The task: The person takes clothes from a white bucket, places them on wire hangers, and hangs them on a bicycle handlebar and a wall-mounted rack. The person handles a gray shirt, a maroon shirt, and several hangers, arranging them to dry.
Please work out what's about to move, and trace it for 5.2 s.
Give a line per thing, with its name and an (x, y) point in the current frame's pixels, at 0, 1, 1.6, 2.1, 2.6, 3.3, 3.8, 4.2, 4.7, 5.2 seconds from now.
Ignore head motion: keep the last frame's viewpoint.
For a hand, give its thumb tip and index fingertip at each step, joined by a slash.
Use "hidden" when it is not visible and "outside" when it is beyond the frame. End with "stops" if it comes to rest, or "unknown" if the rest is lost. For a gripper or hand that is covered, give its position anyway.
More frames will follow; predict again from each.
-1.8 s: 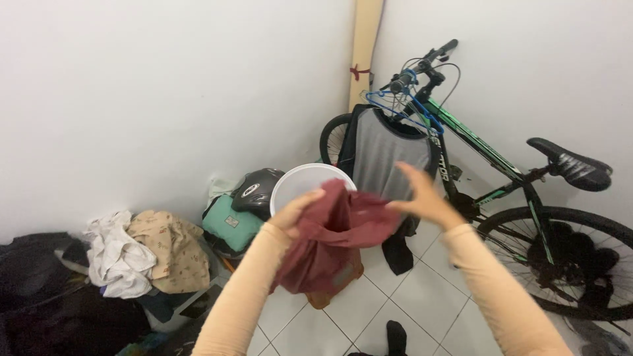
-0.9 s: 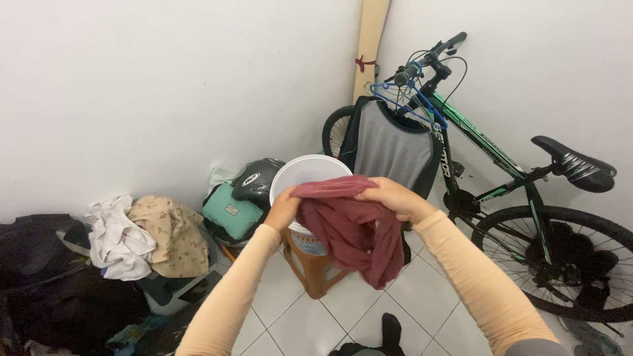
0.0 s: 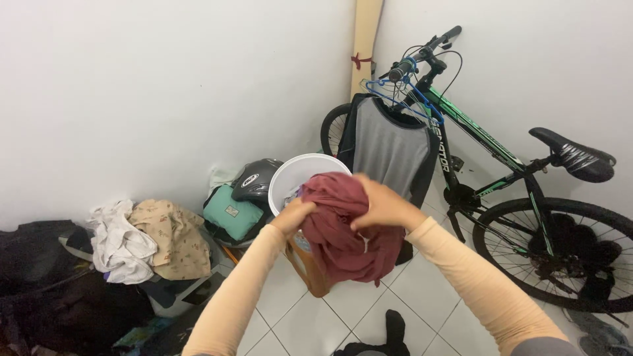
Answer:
maroon shirt: (344, 227) (348, 236) (323, 238) (354, 202) (396, 189) (388, 186) (366, 233) (349, 235) (365, 208) (359, 223)
left hand: (324, 208)/(328, 201) (325, 214)/(336, 201) (340, 207)/(335, 199) (274, 205)/(264, 210) (351, 226)/(357, 221) (377, 222)/(368, 208) (336, 179)/(346, 184) (354, 166)/(364, 177) (328, 183)/(341, 194) (341, 171)/(341, 168)
right hand: (348, 233)/(347, 180) (344, 198)/(346, 186) (354, 195)/(354, 193) (474, 110)/(472, 113) (412, 117)/(414, 111) (427, 118)/(429, 109) (410, 164)/(408, 163) (364, 225)/(369, 215) (375, 151)/(371, 149) (371, 155)/(378, 142)

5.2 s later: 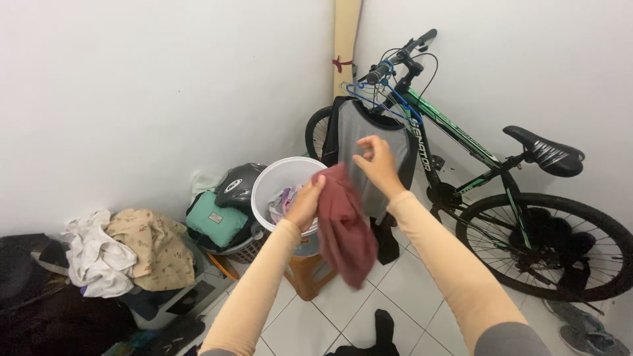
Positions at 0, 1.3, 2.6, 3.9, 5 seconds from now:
maroon shirt: (344, 225) (337, 220) (328, 235) (340, 260) (379, 232)
left hand: (325, 175)/(326, 172) (287, 183)/(289, 186) (283, 196)/(286, 195) (329, 183)/(323, 188) (365, 172)/(368, 181)
right hand: (355, 158)/(361, 145) (378, 168)/(385, 159) (377, 185)/(374, 180) (358, 195)/(340, 184) (389, 174)/(391, 183)

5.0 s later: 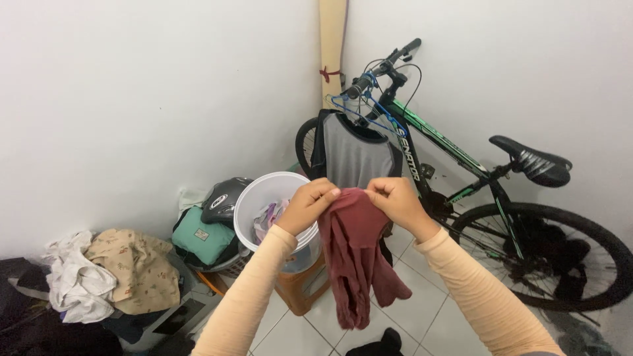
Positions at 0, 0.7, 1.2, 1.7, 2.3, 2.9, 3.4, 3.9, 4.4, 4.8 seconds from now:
maroon shirt: (356, 252) (386, 156) (379, 151) (370, 162) (353, 136) (295, 197) (290, 192) stops
left hand: (338, 191)/(342, 200) (367, 118)/(372, 125) (362, 100)/(367, 98) (336, 126)/(317, 116) (331, 120)/(330, 118) (271, 194)/(264, 202) (298, 173)/(295, 162) (304, 187)/(300, 177) (319, 128)/(315, 120) (357, 99)/(353, 87)
right hand: (364, 191)/(366, 201) (392, 125)/(386, 121) (375, 191)/(370, 186) (385, 144)/(380, 131) (340, 137)/(338, 116) (301, 177)/(302, 164) (301, 183)/(296, 174) (305, 181)/(303, 178) (329, 129)/(327, 132) (371, 108)/(371, 108)

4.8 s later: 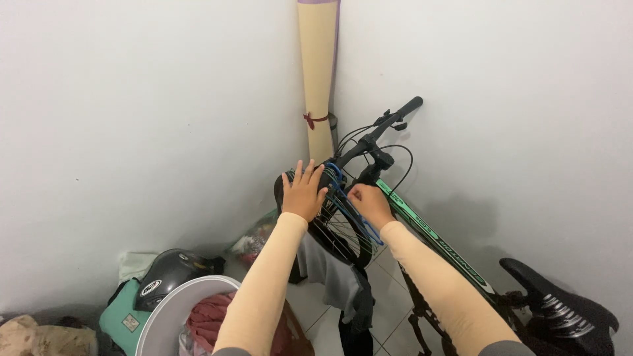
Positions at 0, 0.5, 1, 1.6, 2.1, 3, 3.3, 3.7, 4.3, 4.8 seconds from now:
maroon shirt: (213, 318) (213, 318) (213, 318) (213, 318) (213, 318) (213, 318) (213, 318) (213, 318) (255, 310) (241, 316)
thin gray wire hanger: hidden hidden hidden (337, 200) (332, 199) (375, 204) (414, 216) (377, 215) (250, 266) (241, 302)
left hand: (326, 188)/(322, 167) (329, 191)/(327, 170) (330, 191)/(325, 169) (329, 195)/(327, 169) (327, 195)/(326, 170) (327, 195)/(326, 167) (328, 184)/(320, 162) (242, 249)/(234, 232) (245, 313)/(241, 304) (238, 315)/(239, 320)
right hand: (349, 198)/(349, 197) (339, 206)/(337, 200) (351, 201)/(351, 200) (340, 189)/(340, 191) (336, 190)/(338, 191) (386, 197)/(391, 205) (436, 209)/(433, 209) (404, 203)/(396, 200) (273, 268)/(263, 267) (262, 300)/(253, 300)

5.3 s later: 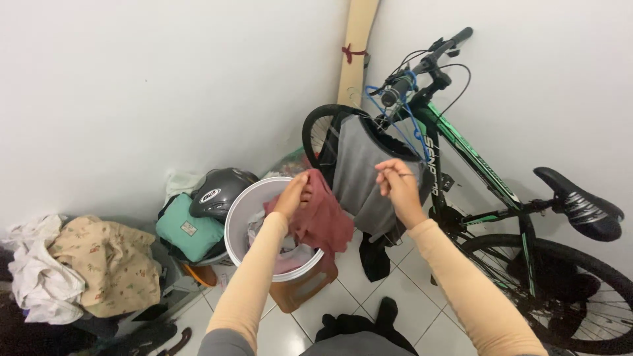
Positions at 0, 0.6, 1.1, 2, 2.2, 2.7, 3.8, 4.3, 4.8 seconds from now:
maroon shirt: (318, 216) (402, 244) (492, 263) (565, 331) (549, 344) (582, 340) (526, 309) (503, 299) (514, 289)
thin gray wire hanger: (364, 173) (399, 177) (554, 213) outside outside outside (515, 247) (512, 247) (523, 240)
left hand: (306, 175)/(310, 172) (389, 189)/(397, 186) (388, 209)/(392, 192) (524, 227)/(528, 219) (519, 229)/(527, 222) (527, 228)/(529, 227) (447, 234)/(435, 226) (439, 222)/(430, 214) (441, 198)/(425, 206)
right hand: (385, 171)/(376, 167) (409, 194)/(420, 186) (566, 206)/(585, 212) outside outside outside (513, 226)/(501, 239) (522, 227)/(508, 242) (539, 224)/(522, 236)

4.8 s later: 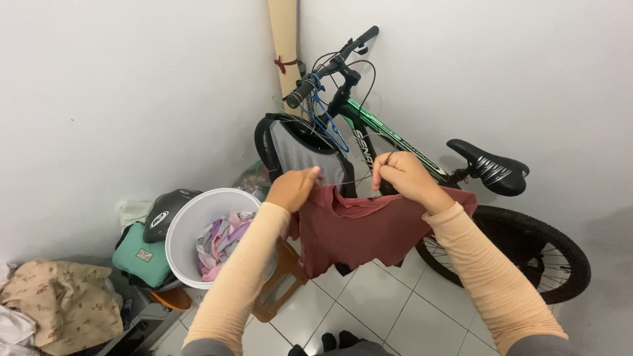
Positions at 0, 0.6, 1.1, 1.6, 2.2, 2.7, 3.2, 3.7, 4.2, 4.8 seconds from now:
maroon shirt: (366, 227) (385, 212) (402, 218) (366, 215) (339, 180) (321, 166) (305, 170) (300, 176) (297, 167) (301, 159)
thin gray wire hanger: (374, 188) (397, 173) (394, 173) (361, 165) (334, 138) (320, 130) (305, 133) (302, 141) (295, 131) (301, 129)
left hand: (318, 169)/(318, 180) (316, 157)/(313, 158) (361, 169)/(354, 172) (314, 159)/(315, 159) (287, 134)/(289, 137) (268, 123)/(272, 124) (273, 127)/(277, 128) (284, 143)/(285, 144) (282, 123)/(289, 112) (292, 117)/(302, 100)
right hand: (382, 173)/(372, 185) (419, 158)/(410, 168) (411, 160)/(400, 164) (395, 158)/(392, 155) (377, 146)/(376, 130) (370, 141)/(371, 144) (344, 137)/(346, 132) (305, 127)/(305, 138) (302, 130)/(305, 139) (313, 110)/(308, 95)

